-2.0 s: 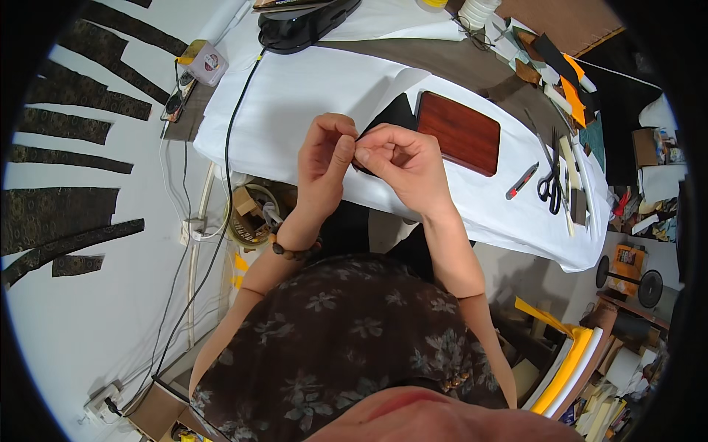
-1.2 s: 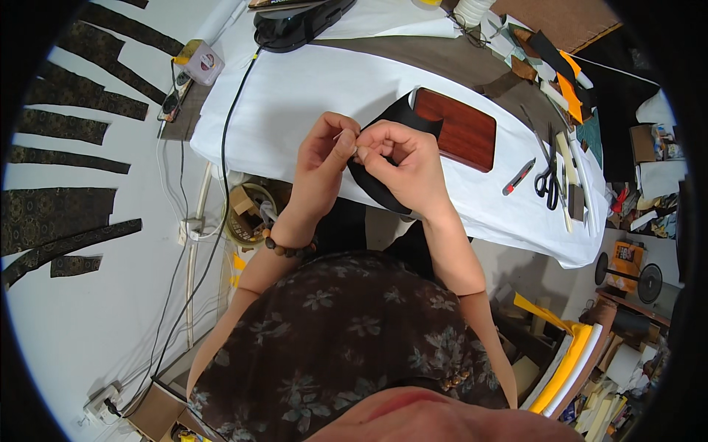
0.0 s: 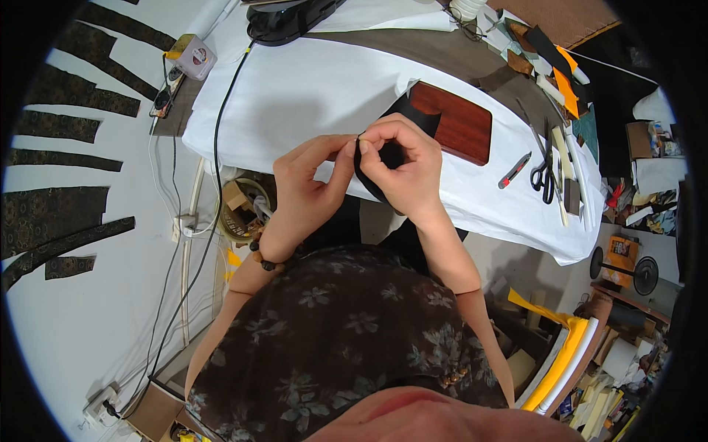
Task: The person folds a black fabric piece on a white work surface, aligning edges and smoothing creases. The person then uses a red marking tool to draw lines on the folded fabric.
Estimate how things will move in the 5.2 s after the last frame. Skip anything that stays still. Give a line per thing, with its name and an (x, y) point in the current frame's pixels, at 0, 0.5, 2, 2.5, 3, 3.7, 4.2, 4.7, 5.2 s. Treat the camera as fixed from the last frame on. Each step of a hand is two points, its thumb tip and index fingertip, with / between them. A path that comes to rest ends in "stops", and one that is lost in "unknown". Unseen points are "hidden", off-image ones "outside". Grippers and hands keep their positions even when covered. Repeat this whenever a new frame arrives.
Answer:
black fabric piece: (392, 149) (358, 128) (474, 134) (444, 145) (443, 123) stops
white backing paper sheet: (399, 93) (316, 122) (307, 80) stops
left hand: (350, 146)/(352, 138) (278, 108)/(291, 112) (455, 111)/(459, 104) (412, 97)/(410, 99) (417, 93)/(415, 81) (419, 95)/(413, 73) (434, 119)/(442, 115) (433, 120)/(442, 99) (433, 123)/(437, 95)
right hand: (363, 145)/(365, 141) (393, 142)/(393, 137) (471, 158)/(516, 137) (497, 140)/(499, 142) (487, 121)/(492, 123) (484, 123)/(496, 122) (458, 122)/(454, 114) (455, 123)/(454, 102) (454, 123)/(454, 101)

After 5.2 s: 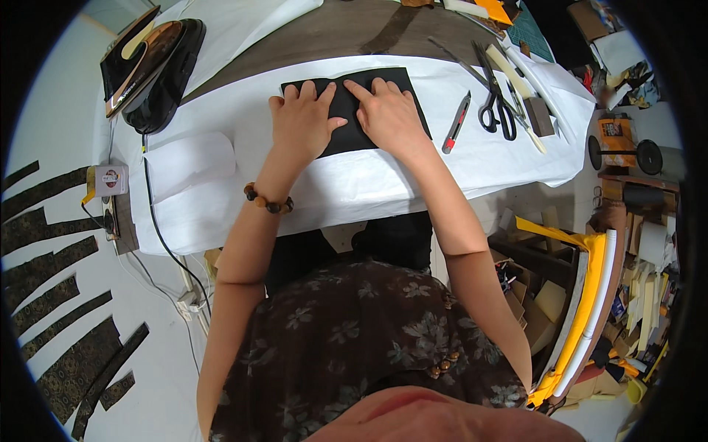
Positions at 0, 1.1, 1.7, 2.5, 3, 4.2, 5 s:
black fabric piece: (350, 113) (355, 111) (355, 107) (350, 159) (346, 160) (355, 151) (354, 137)
reddish-brown wooden board: hidden hidden hidden (317, 128) (315, 133) (310, 138) (322, 162)
left hand: (339, 120)/(330, 88) (344, 122)/(326, 89) (358, 157)/(355, 133) (328, 156)/(309, 131) (331, 159)/(320, 138) (337, 155)/(316, 142) (317, 127)/(284, 106)
right hand: (361, 108)/(350, 85) (397, 94)/(380, 75) (379, 157)/(383, 124) (353, 150)/(329, 144) (360, 120)/(339, 110) (347, 118)/(325, 101) (338, 125)/(306, 115)

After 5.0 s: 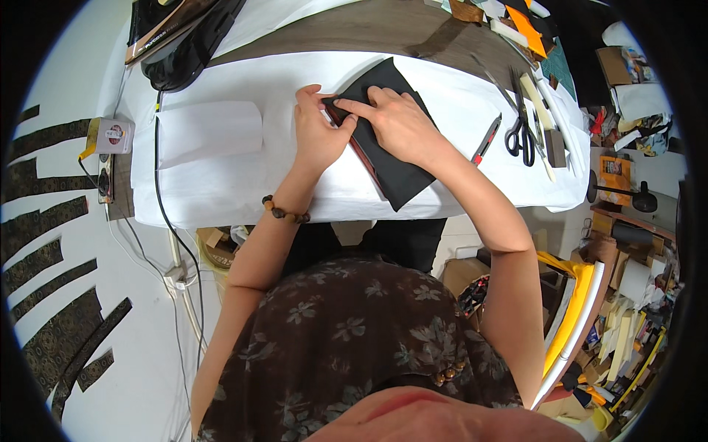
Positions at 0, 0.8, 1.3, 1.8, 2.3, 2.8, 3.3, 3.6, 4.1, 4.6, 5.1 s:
black fabric piece: (387, 135) (390, 136) (392, 135) (394, 141) (391, 136) (391, 136) (393, 140) (393, 138) (394, 142) (394, 140) (398, 153)
reddish-brown wooden board: (361, 155) (368, 159) (370, 157) (370, 160) (373, 165) (371, 164) (369, 162) (370, 162) (368, 166) (366, 161) (353, 133)
left hand: (352, 117)/(321, 88) (353, 118)/(329, 91) (357, 116)/(334, 95) (361, 125)/(338, 108) (358, 132)/(333, 116) (357, 130)/(320, 104) (359, 127)/(321, 101) (359, 126)/(323, 100) (357, 128)/(327, 105) (365, 124)/(323, 95) (386, 142)/(372, 108)
right hand: (374, 119)/(343, 103) (374, 119)/(344, 105) (377, 121)/(348, 101) (364, 110)/(347, 93) (365, 118)/(357, 106) (351, 116)/(323, 101) (345, 112)/(320, 106) (345, 107)/(326, 104) (347, 110)/(320, 107) (356, 97)/(324, 84) (377, 90)/(344, 69)

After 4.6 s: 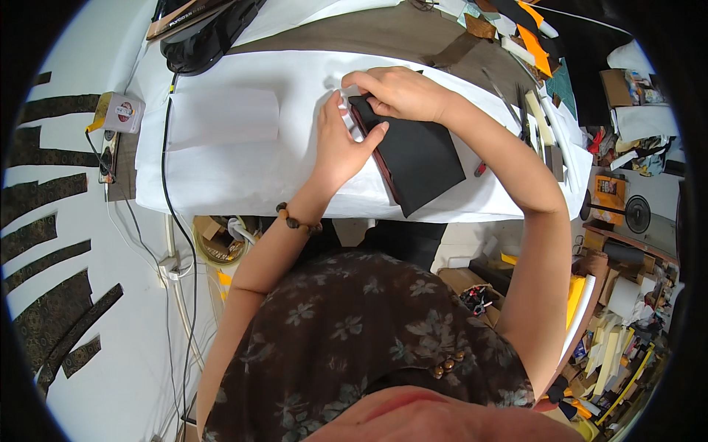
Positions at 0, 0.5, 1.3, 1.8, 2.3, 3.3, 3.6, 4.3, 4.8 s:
black fabric piece: (407, 144) (414, 155) (407, 197) (399, 199) (388, 188) (417, 177) (417, 178) (426, 189) (423, 184)
reddish-brown wooden board: (378, 161) (373, 132) (353, 170) (347, 168) (331, 157) hidden hidden (392, 123) (412, 118)
left hand: (380, 126)/(342, 93) (401, 144)/(391, 110) (397, 194)/(381, 129) (387, 188)/(375, 134) (377, 180)/(359, 125) (377, 134)/(368, 75) (403, 132)/(402, 98) (407, 148)/(405, 102) (397, 141)/(389, 93)
right hand: (374, 99)/(345, 83) (401, 93)/(374, 69) (451, 127)/(433, 89) (437, 125)/(422, 85) (450, 115)/(447, 85) (433, 153)/(441, 89) (426, 147)/(429, 92) (425, 152)/(426, 137) (419, 133)/(457, 122)

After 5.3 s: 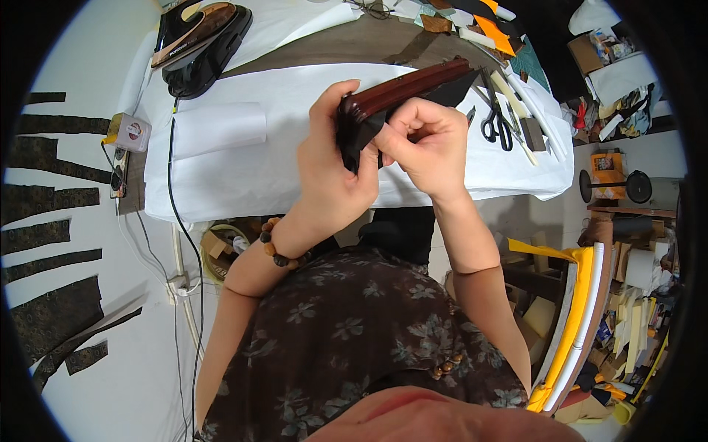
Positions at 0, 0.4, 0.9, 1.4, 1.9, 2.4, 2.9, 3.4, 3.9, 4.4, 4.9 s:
black fabric piece: (387, 115) (395, 127) (393, 134) (390, 136) (409, 117) (392, 123) (383, 132) (377, 136) (384, 138) (388, 136) (372, 134)
reddish-brown wooden board: (400, 88) (408, 98) (408, 97) (409, 99) (410, 97) hidden hidden hidden hidden hidden (371, 177)
left hand: (371, 134)/(351, 82) (370, 141)/(364, 88) (369, 144)/(364, 89) (368, 141)/(360, 92) (369, 137)/(343, 90) (321, 93)/(321, 83) (312, 91)/(324, 82) (316, 90)/(325, 82) (324, 90)/(326, 84) (347, 111)/(334, 88) (328, 117)/(319, 114)
right hand: (368, 126)/(387, 141) (381, 132)/(391, 151) (378, 131)/(388, 157) (376, 129)/(382, 154) (366, 136)/(382, 158) (448, 114)/(450, 93) (438, 136)/(441, 112) (431, 142)/(438, 118) (439, 144)/(445, 120) (451, 141)/(450, 119) (411, 124)/(407, 117)

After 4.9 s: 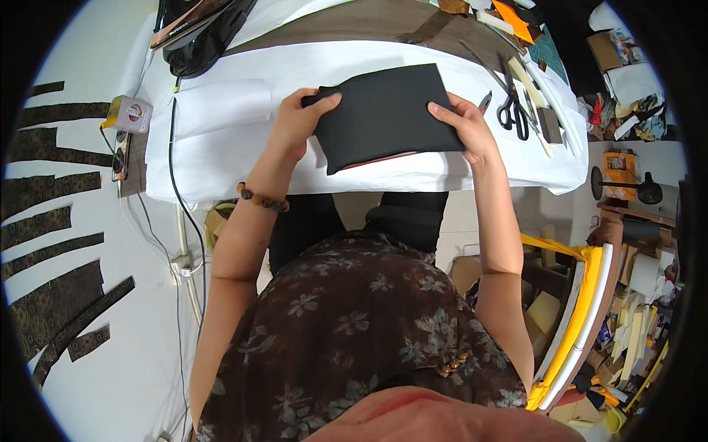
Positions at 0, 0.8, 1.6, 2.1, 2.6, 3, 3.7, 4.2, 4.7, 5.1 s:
black fabric piece: (384, 116) (366, 124) (371, 115) (369, 117) (372, 118) (371, 118) (374, 113) stops
reddish-brown wooden board: (382, 160) (380, 158) hidden hidden hidden hidden hidden (399, 145) hidden hidden
left hand: (339, 97)/(328, 93) (335, 125)/(300, 93) (369, 155)/(356, 134) (371, 148)/(359, 127) (379, 165)/(364, 132) (377, 165)/(365, 131) (377, 162)/(366, 130) (379, 158)/(369, 127) stops
right hand: (426, 107)/(422, 100) (390, 107)/(380, 90) (373, 120)/(343, 103) (376, 114)/(350, 99) (381, 113)/(349, 107) (384, 107)/(353, 102) (372, 109)/(350, 99) (362, 91)/(343, 73) (367, 82)/(335, 72) (347, 91)/(309, 85)

